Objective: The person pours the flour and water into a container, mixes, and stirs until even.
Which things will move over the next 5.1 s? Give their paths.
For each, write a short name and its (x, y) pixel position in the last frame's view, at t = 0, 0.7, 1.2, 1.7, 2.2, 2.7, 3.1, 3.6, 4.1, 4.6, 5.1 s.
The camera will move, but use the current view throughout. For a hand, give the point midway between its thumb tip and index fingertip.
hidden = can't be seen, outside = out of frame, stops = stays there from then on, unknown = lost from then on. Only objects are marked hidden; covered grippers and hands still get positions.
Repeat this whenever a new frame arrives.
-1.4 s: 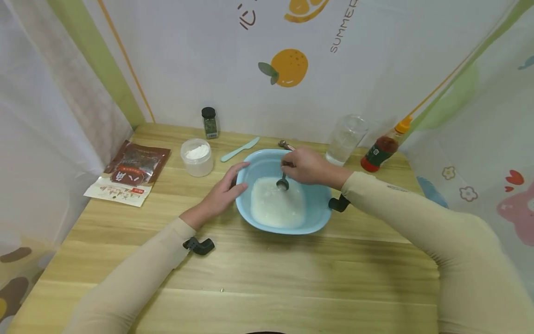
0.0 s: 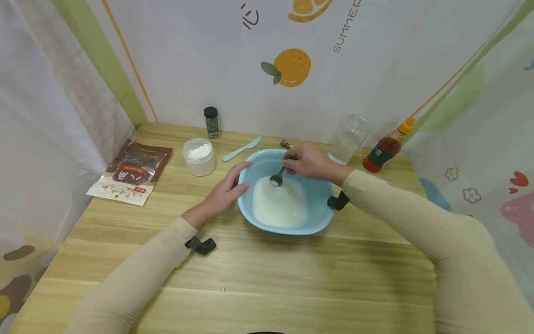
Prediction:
small dark spoon: (279, 174) (281, 179) (289, 196) (297, 187) (287, 181) (282, 204) (289, 180) (270, 201) (297, 200) (268, 191) (272, 170)
right hand: (282, 165) (284, 170) (289, 182) (295, 176) (289, 172) (282, 191) (288, 170) (274, 191) (291, 188) (270, 180) (274, 163)

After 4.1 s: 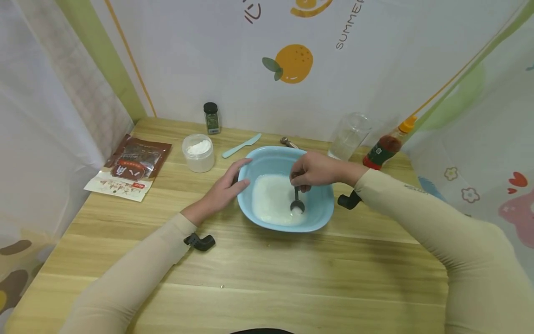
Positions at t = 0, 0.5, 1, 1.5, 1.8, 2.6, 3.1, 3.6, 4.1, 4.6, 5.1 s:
small dark spoon: (297, 198) (267, 189) (272, 168) (262, 181) (264, 199) (304, 198) (296, 172) (275, 169) (263, 173) (262, 198) (295, 201)
right hand: (291, 186) (270, 177) (274, 160) (264, 176) (265, 193) (300, 189) (295, 166) (275, 160) (263, 169) (264, 191) (291, 188)

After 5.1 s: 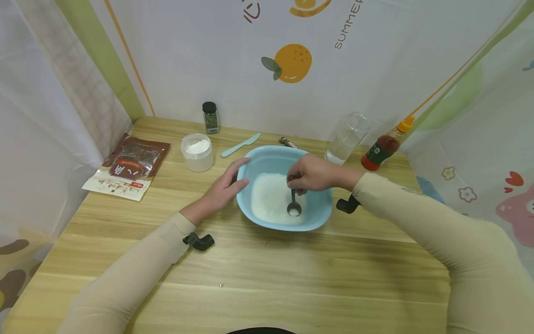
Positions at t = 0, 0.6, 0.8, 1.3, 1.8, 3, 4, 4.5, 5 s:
small dark spoon: (294, 200) (288, 171) (282, 172) (297, 180) (290, 173) (261, 183) (287, 184) (281, 181) (272, 183)
right hand: (289, 188) (289, 161) (284, 161) (294, 165) (287, 166) (265, 183) (288, 176) (282, 174) (277, 174)

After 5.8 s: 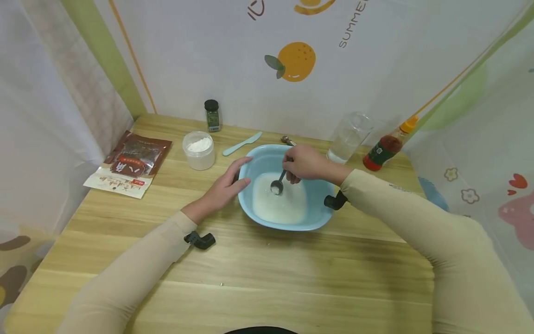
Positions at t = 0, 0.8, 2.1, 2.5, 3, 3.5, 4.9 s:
small dark spoon: (280, 180) (281, 190) (295, 193) (291, 177) (286, 192) (281, 195) (284, 178)
right hand: (281, 172) (282, 177) (295, 179) (294, 168) (291, 179) (285, 182) (287, 168)

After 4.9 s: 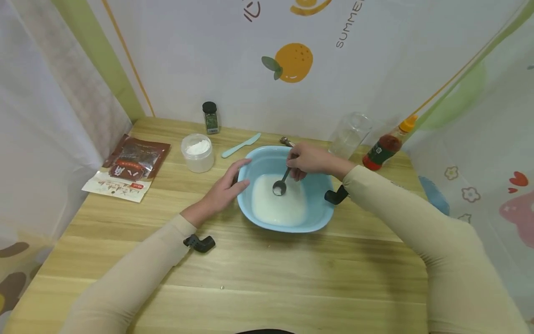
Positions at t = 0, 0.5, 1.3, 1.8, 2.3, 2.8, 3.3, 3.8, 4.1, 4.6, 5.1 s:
small dark spoon: (284, 179) (278, 185) (281, 197) (282, 170) (292, 186) (273, 190) (287, 199) (285, 172) (272, 171) (283, 201) (294, 173)
right hand: (287, 169) (283, 171) (285, 181) (287, 160) (294, 174) (279, 178) (288, 183) (289, 161) (279, 162) (285, 186) (296, 163)

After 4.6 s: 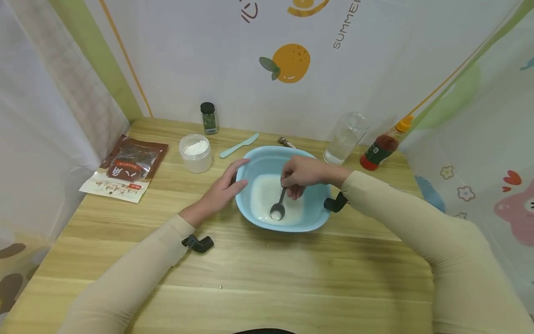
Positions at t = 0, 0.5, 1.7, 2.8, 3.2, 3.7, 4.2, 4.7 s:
small dark spoon: (281, 200) (292, 173) (277, 195) (298, 191) (280, 176) (295, 200) (285, 174) (297, 190)
right hand: (283, 186) (294, 163) (282, 180) (299, 176) (285, 167) (295, 184) (288, 165) (297, 175)

